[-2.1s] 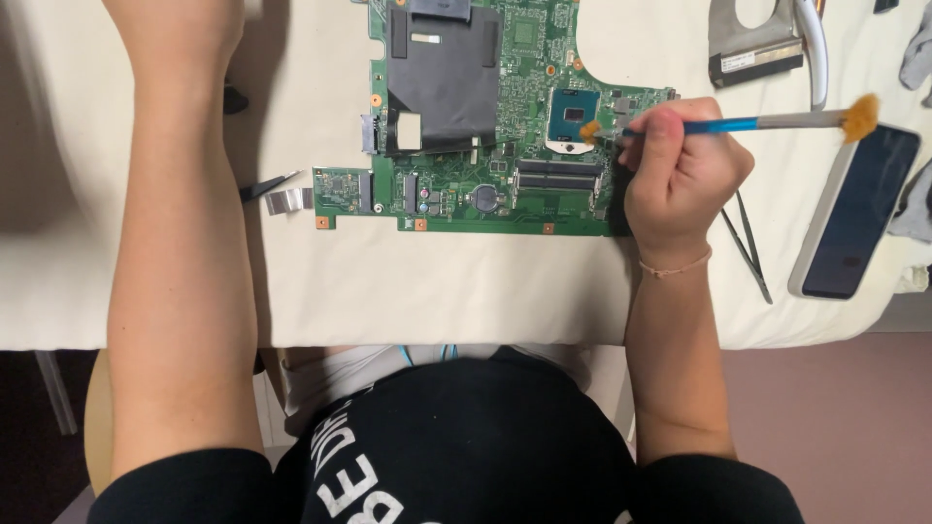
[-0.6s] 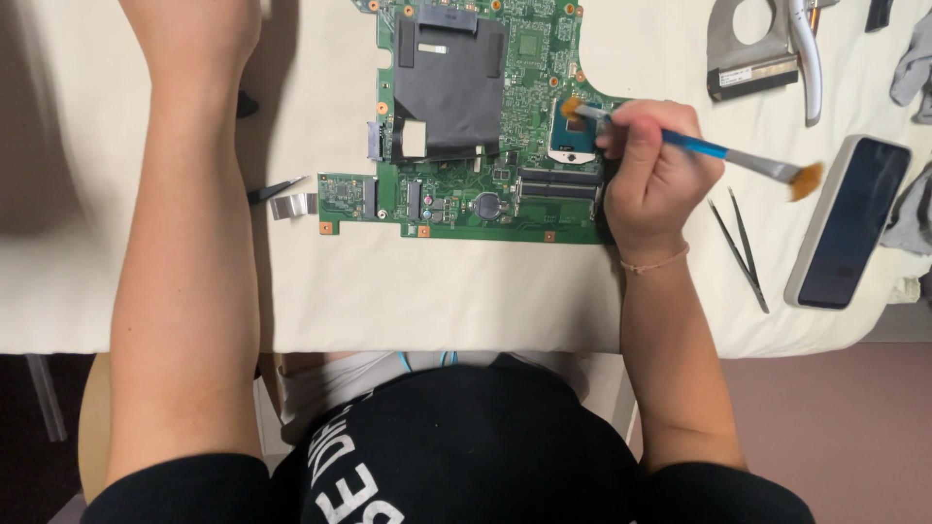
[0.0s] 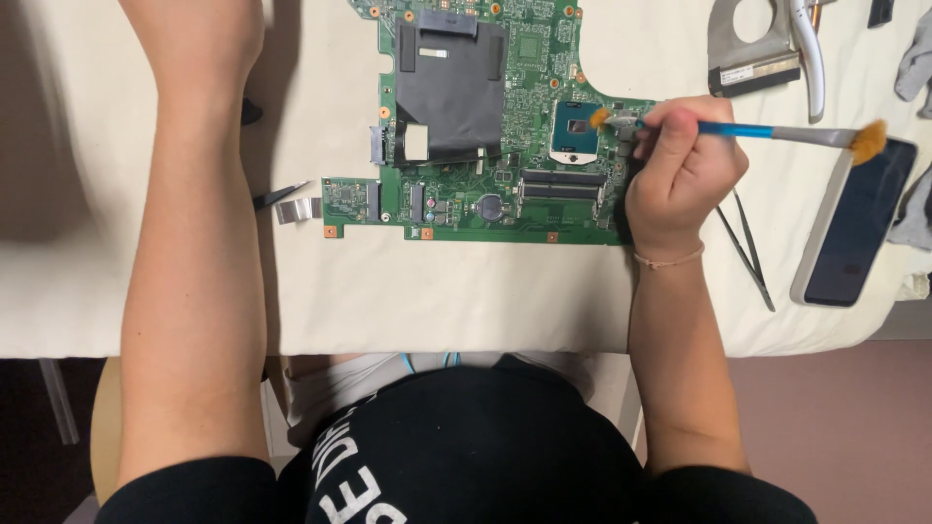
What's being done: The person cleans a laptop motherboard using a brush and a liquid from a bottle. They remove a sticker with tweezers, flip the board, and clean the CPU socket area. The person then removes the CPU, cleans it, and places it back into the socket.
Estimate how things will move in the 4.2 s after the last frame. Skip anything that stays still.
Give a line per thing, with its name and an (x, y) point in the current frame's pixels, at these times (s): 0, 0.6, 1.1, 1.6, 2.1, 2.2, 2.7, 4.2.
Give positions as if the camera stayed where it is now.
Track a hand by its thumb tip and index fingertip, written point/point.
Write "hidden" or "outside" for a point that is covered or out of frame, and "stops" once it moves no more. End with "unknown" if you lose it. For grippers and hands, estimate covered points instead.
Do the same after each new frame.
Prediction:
blue double-ended paintbrush: (737, 130) (729, 108) (729, 109) (843, 106) (734, 117) (720, 121) (697, 129) (704, 123)
left hand: (214, 42)/(200, 52) (219, 36)/(207, 48) (216, 41)/(204, 53) (247, 29)/(234, 43) (258, 37)/(244, 52) (258, 39)/(244, 56) (260, 19)/(245, 37) (239, 11)/(222, 36)
right hand: (686, 115)/(646, 126) (640, 86)/(624, 106) (638, 87)/(621, 112) (831, 71)/(802, 71) (703, 94)/(658, 109) (678, 97)/(635, 114) (662, 110)/(623, 136) (673, 100)/(634, 115)

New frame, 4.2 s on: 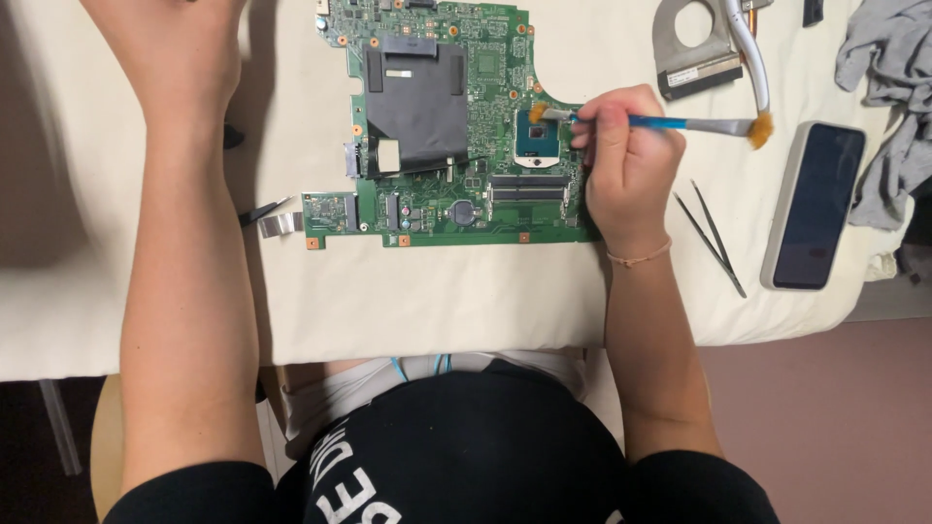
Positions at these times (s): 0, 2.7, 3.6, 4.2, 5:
blue double-ended paintbrush: (650, 122) (768, 157) (758, 167) stops
orange-handled flat screwdriver: hidden hidden outside (603, 152) (596, 161)
left hand: (222, 48)/(207, 70) outside/(48, 42) (212, 243)/(194, 246) (493, 303)/(489, 299) (488, 304)/(485, 300)
right hand: (615, 103)/(584, 119) (713, 212)/(744, 194) outside (665, 113)/(638, 115) (657, 153)/(628, 127)

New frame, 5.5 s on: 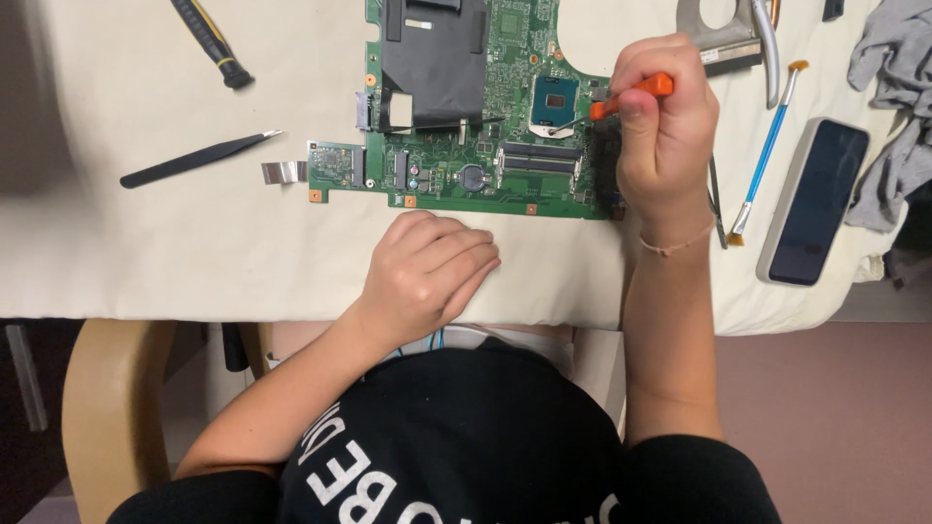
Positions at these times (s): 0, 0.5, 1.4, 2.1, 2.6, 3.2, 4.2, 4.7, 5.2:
orange-handled flat screwdriver: (603, 109) (602, 115) (623, 133) (613, 119) (608, 115) (613, 113) (657, 122) (645, 117) (607, 81)
left hand: (497, 255)/(491, 253) (500, 247)/(495, 223) stops
right hand: (639, 86)/(620, 83) (609, 101)/(612, 105) (643, 123)/(635, 141) (690, 63)/(662, 130) (670, 63)/(624, 105) (625, 91)/(627, 112) (710, 79)/(703, 106) (592, 111)/(609, 110) (573, 131)/(592, 117)

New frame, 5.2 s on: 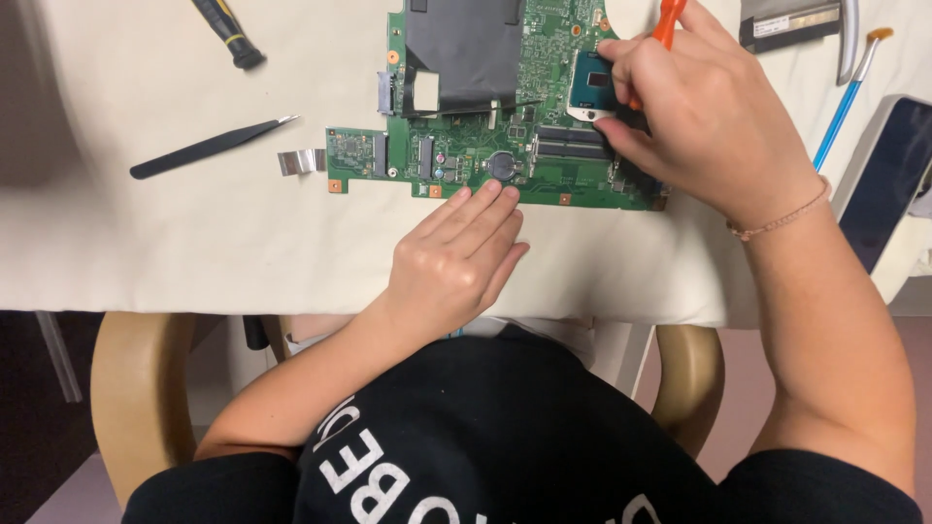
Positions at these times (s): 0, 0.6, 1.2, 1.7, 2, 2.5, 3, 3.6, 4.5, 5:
blue double-ended paintbrush: (834, 128) (834, 128) (834, 128) (834, 128) (834, 128) (834, 128) (833, 142) (622, 185) (676, 209) (781, 125)
orange-handled flat screwdriver: (655, 51) (693, 82) (762, 12) outside (806, 265) (903, 84) (840, 107) stops
square CPU chip: (596, 80) (602, 95) (628, 52) outside (571, 126) (535, 110) (495, 105) (458, 87) (427, 11) outside
left hand: (526, 239)/(520, 219) (527, 239)/(519, 219) (529, 242)/(522, 225) (579, 65)/outside (550, 175)/(618, 93) (505, 166)/(581, 59) (469, 171)/(541, 55) (438, 179)/(515, 14) (408, 89)/outside (414, 81)/outside
right hand: (614, 110)/(639, 95) (646, 77)/(679, 83) (653, 26)/(691, 15) outside/(791, 26) (633, 177)/(630, 252) (790, 136)/(766, 109) (816, 171)/(818, 171) (634, 205)/(618, 190) (922, 487)/(674, 186) (698, 93)/(610, 26)

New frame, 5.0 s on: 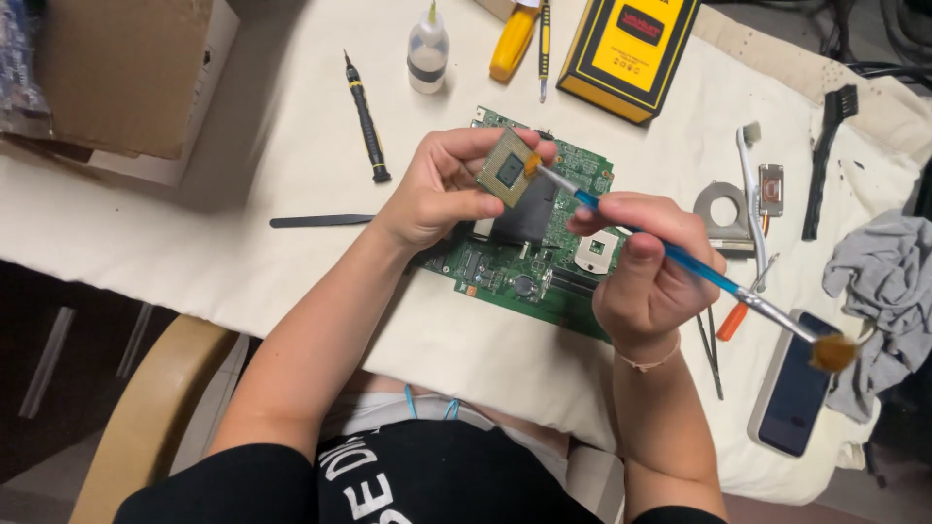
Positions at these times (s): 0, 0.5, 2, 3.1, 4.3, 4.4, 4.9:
blue double-ended paintbrush: (679, 258) (711, 247) (726, 217) (678, 269) (678, 283) (692, 269) (707, 282)
square CPU chip: (508, 169) (517, 180) (536, 203) (519, 193) (520, 202) (509, 195) (514, 196)
left hand: (502, 209)/(533, 139) (514, 219)/(541, 150) (531, 236)/(557, 187) (511, 221)/(544, 179) (511, 233)/(542, 185) (499, 223)/(536, 177) (503, 225)/(537, 181)
right hand: (646, 240)/(611, 208) (681, 238)/(626, 218) (689, 194)/(642, 197) (642, 251)/(593, 231) (645, 261)/(595, 249) (637, 253)/(592, 260) (672, 257)/(612, 238)

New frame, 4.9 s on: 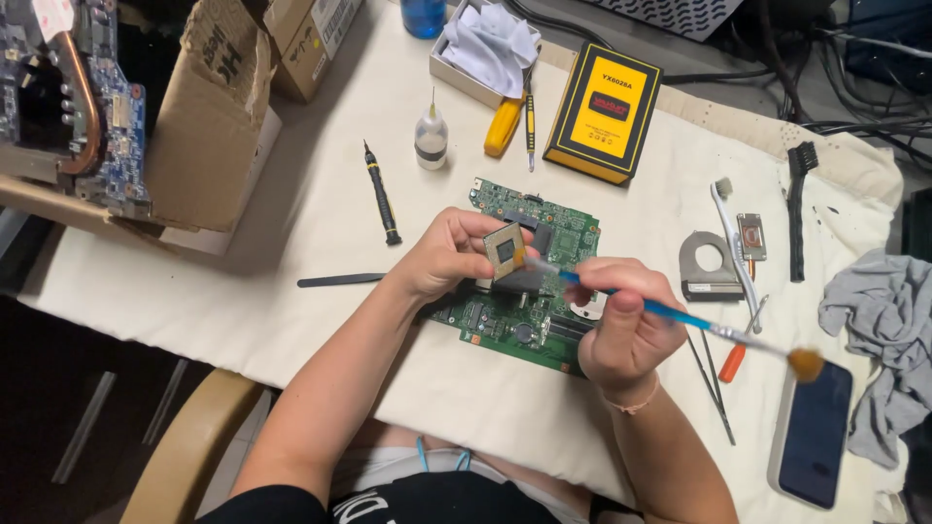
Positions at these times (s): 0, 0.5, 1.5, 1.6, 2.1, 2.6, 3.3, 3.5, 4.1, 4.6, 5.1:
blue double-ended paintbrush: (658, 310) (666, 292) (664, 302) (663, 306) (658, 312) (677, 300) (694, 277) (770, 291) (728, 293) (687, 302) (695, 302)
square CPU chip: (505, 250) (507, 250) (510, 257) (502, 246) (511, 249) (520, 259) (534, 274) (527, 267) (522, 249) (530, 250) (532, 252)
left hand: (496, 275)/(526, 237) (500, 276)/(529, 237) (500, 283)/(531, 244) (493, 275)/(524, 233) (507, 282)/(532, 234) (516, 289)/(536, 243) (530, 298)/(552, 258) (521, 290)/(546, 253) (519, 271)/(539, 232) (526, 272)/(544, 235) (530, 274)/(547, 238)
right hand: (631, 292)/(585, 280) (627, 277)/(586, 281) (626, 283)/(586, 276) (623, 286)/(584, 281) (622, 298)/(580, 292) (636, 283)/(599, 280) (649, 265)/(609, 266) (719, 263)/(674, 253) (699, 279)/(671, 270) (656, 287)/(632, 293) (662, 288)/(641, 292)

